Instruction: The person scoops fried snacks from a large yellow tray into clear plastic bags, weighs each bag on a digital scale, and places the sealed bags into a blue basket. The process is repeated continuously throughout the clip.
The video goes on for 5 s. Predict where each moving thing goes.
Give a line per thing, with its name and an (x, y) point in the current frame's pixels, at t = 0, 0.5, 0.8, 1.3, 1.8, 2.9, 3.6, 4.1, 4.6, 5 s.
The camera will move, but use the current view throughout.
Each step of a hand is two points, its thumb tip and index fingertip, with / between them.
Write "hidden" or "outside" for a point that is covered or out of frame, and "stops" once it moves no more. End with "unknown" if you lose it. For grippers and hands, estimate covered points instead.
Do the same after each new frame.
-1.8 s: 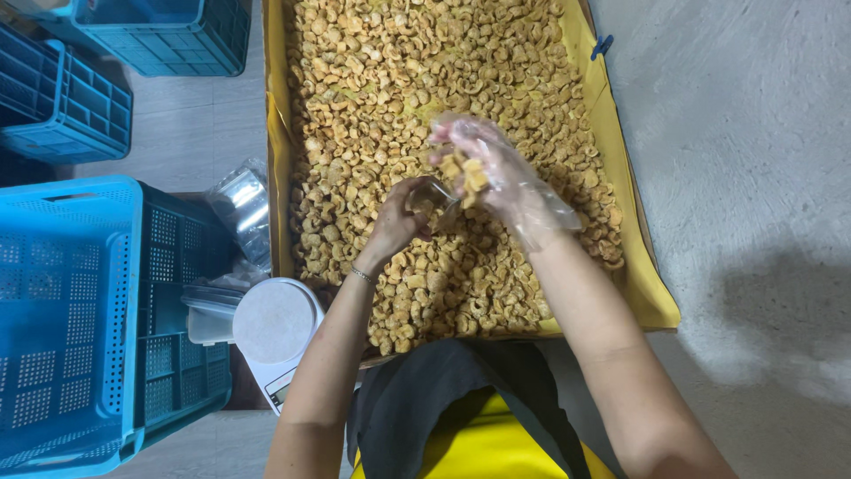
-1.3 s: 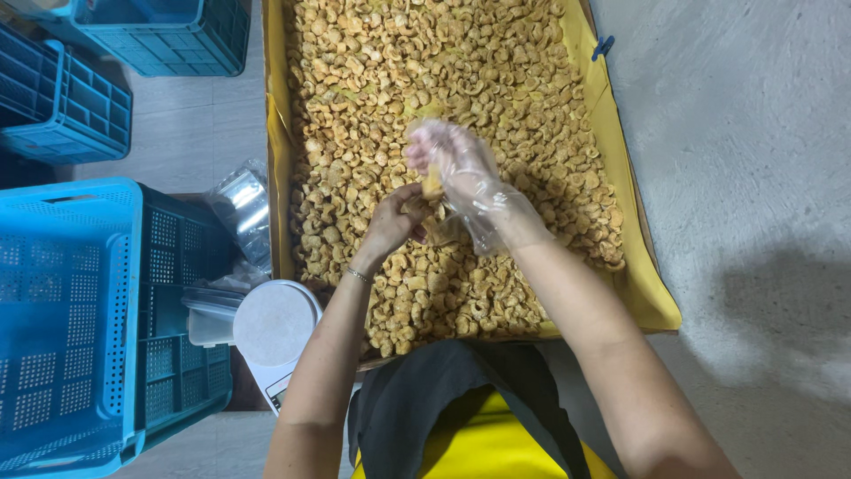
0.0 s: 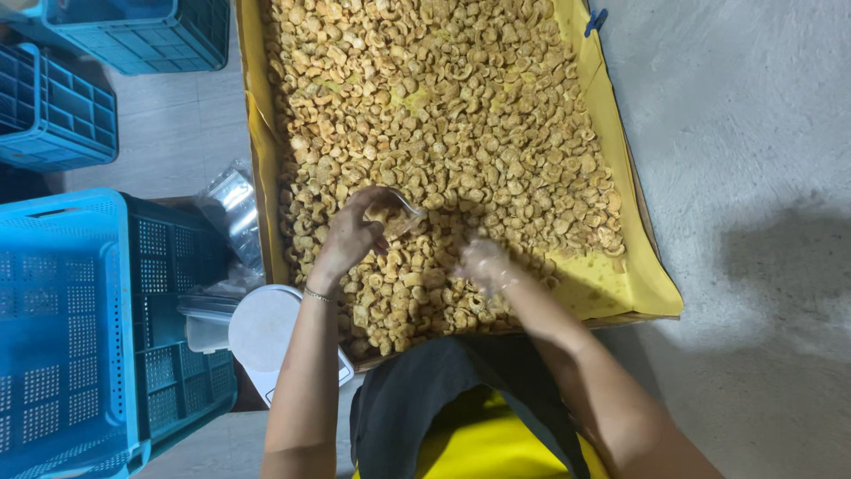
clear plastic zip pouch: (396, 218) (397, 224) (413, 216) (423, 211) (404, 227) (427, 218) (398, 221) (400, 221) (395, 224) (337, 239)
left hand: (380, 227)/(391, 191) (383, 237)/(391, 195) (401, 234)/(406, 192) (419, 224)/(423, 189) (393, 233)/(402, 203) (414, 225)/(416, 191) (382, 237)/(391, 196) (385, 226)/(399, 190) (371, 231)/(386, 201) (311, 256)/(320, 217)
right hand: (455, 269)/(462, 256) (455, 276)/(458, 269) (467, 188)/(454, 181) (425, 179)/(421, 154) (513, 227)/(509, 225) (428, 208)/(421, 195) (535, 275)/(542, 270) (469, 236)/(463, 219) (429, 178)/(426, 159) (366, 197)/(359, 185)

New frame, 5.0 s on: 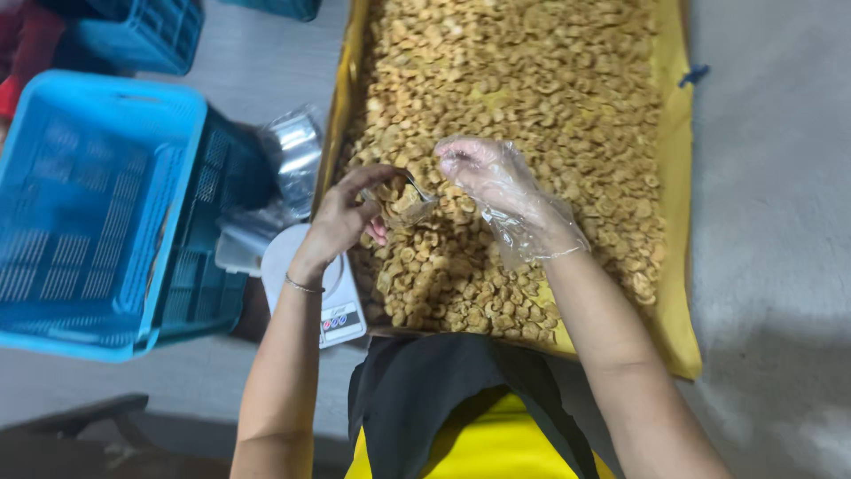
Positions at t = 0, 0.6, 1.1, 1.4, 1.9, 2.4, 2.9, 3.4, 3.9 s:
clear plastic zip pouch: (403, 201) (239, 268) (226, 277) (250, 256) (330, 135) (400, 124) (394, 129) (401, 133) (370, 146)
left hand: (374, 210)/(392, 174) (211, 286)/(203, 246) (210, 286)/(162, 249) (255, 268)/(229, 254) (267, 97)/(252, 111) (385, 105)/(365, 94) (366, 105)/(352, 113) (334, 111)/(330, 60) (395, 186)/(354, 138)
right hand: (442, 168)/(437, 155) (277, 227)/(269, 215) (284, 225)/(276, 216) (311, 218)/(308, 209) (413, 172)/(391, 170) (449, 166)/(434, 149) (448, 164)/(429, 148) (455, 175)/(436, 163) (450, 208)/(441, 205)

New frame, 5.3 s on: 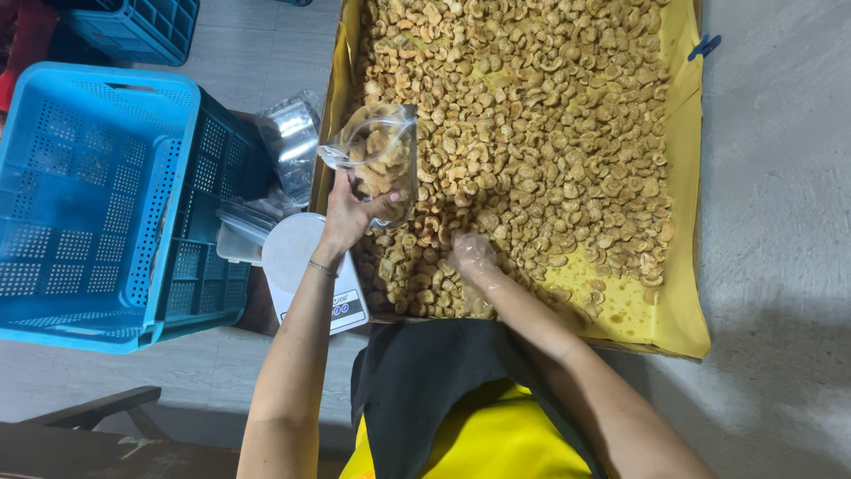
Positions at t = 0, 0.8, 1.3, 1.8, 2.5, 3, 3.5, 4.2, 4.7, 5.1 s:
clear plastic zip pouch: (378, 160) (422, 155) (430, 121) (428, 126) (401, 136) (409, 149) (402, 147) (436, 285) (426, 284) (424, 288)
left hand: (401, 197)/(365, 156) (431, 198)/(400, 140) (449, 174)/(382, 82) (407, 88)/(383, 96) (375, 103)/(376, 107) (392, 126)/(417, 93) (388, 90)/(412, 84) (426, 215)/(411, 213) (413, 213)/(420, 167) (433, 209)/(427, 212)
right hand: (472, 256)/(470, 252) (501, 108)/(477, 101) (459, 175)/(433, 171) (454, 174)/(436, 157) (445, 179)/(432, 153) (438, 174)/(423, 157) (439, 193)/(420, 167) (427, 215)/(429, 200) (439, 211)/(450, 210) (441, 207)/(457, 217)

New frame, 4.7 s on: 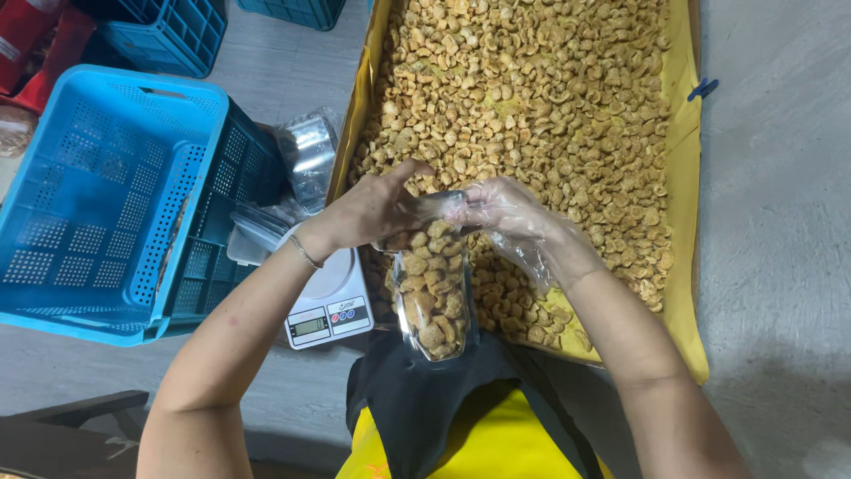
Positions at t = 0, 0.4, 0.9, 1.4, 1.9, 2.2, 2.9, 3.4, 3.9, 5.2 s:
clear plastic zip pouch: (432, 283) (430, 290) (427, 297) (422, 296) (285, 320) outside (152, 201) (164, 200) stops
left hand: (422, 219)/(430, 176) (440, 217)/(434, 220) (430, 234)/(418, 235) (373, 241)/(352, 244) (287, 274)/(304, 255) (5, 229)/outside (186, 205)/(180, 186) (186, 207)/(168, 194) (255, 242)/(228, 241) (233, 250)/(236, 256)
right hand: (446, 220)/(457, 221) (448, 217)/(463, 228) (437, 223)/(440, 233) (436, 229)/(435, 229) (320, 245)/(317, 238) (21, 179)/outside (195, 182)/(188, 185) (201, 171)/(184, 170) (257, 181)/(249, 174) (234, 245)/(249, 236)

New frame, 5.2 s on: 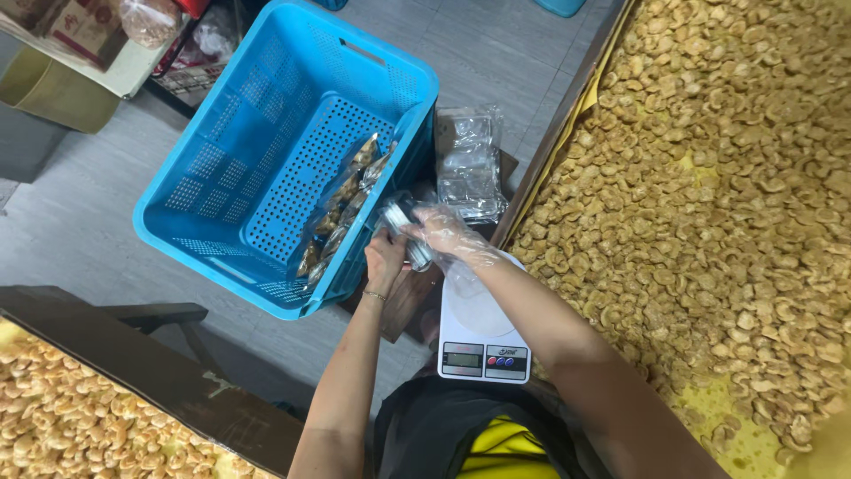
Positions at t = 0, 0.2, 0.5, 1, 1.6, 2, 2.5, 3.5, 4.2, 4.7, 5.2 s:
clear plastic zip pouch: (403, 233) (399, 237) (353, 245) (342, 212) (563, 193) (681, 253) (680, 261) (709, 279) (670, 252) (771, 293) (728, 272)
left hand: (402, 233)/(398, 237) (394, 237)/(392, 238) (341, 246)/(333, 251) (338, 212)/(337, 220) (588, 237)/(583, 226) (656, 269)/(655, 269) (663, 283)/(669, 267) (608, 222)/(603, 216) (610, 208)/(601, 211) (670, 237)/(657, 217) (700, 260)/(740, 253)
right hand: (407, 229)/(418, 222) (419, 230)/(418, 221) (416, 220)/(417, 215) (405, 234)/(417, 237) (599, 230)/(593, 232) (664, 274)/(653, 270) (687, 272)/(671, 279) outside/(822, 304) (735, 289)/(718, 298) (787, 300)/(774, 284) (805, 324)/(794, 285)

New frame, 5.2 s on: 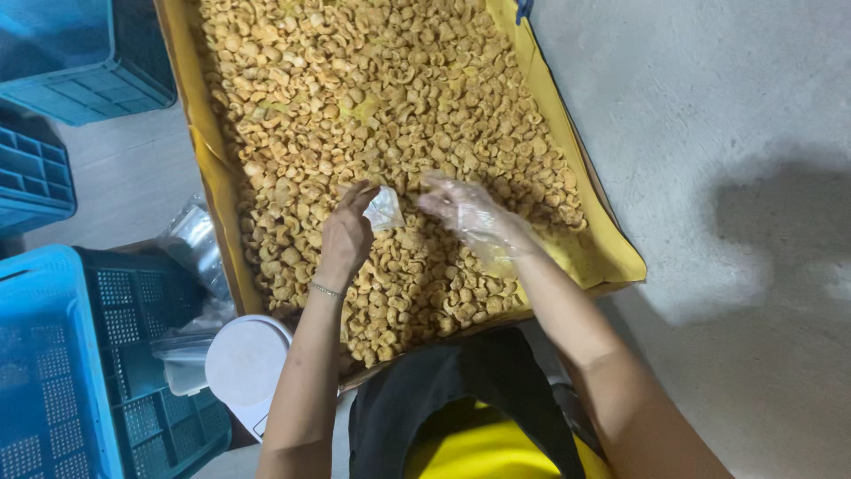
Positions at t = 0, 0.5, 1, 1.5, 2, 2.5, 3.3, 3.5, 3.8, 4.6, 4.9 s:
clear plastic zip pouch: (383, 209) (391, 200) (377, 198) (346, 226) (382, 208) (387, 195) (302, 233) (308, 243) (325, 230) (390, 198) (390, 196)
handful of fried snacks: hidden hidden hidden hidden (409, 167) (392, 188) hidden hidden hidden hidden hidden
left hand: (355, 220)/(375, 190) (370, 218)/(384, 180) (352, 215)/(369, 177) (327, 247)/(334, 202) (384, 235)/(370, 189) (388, 203)/(374, 167) (287, 254)/(274, 215) (287, 260)/(278, 223) (313, 255)/(300, 209) (397, 209)/(375, 167) (393, 211)/(384, 170)
right hand: (435, 207)/(424, 179) (495, 194)/(485, 190) (560, 235)/(574, 216) (437, 206)/(429, 204) (423, 142)/(406, 129) (376, 145)/(364, 138) (367, 250)/(366, 211) (394, 274)/(381, 244) (415, 288)/(400, 268) (407, 139)/(397, 124) (403, 140)/(386, 129)

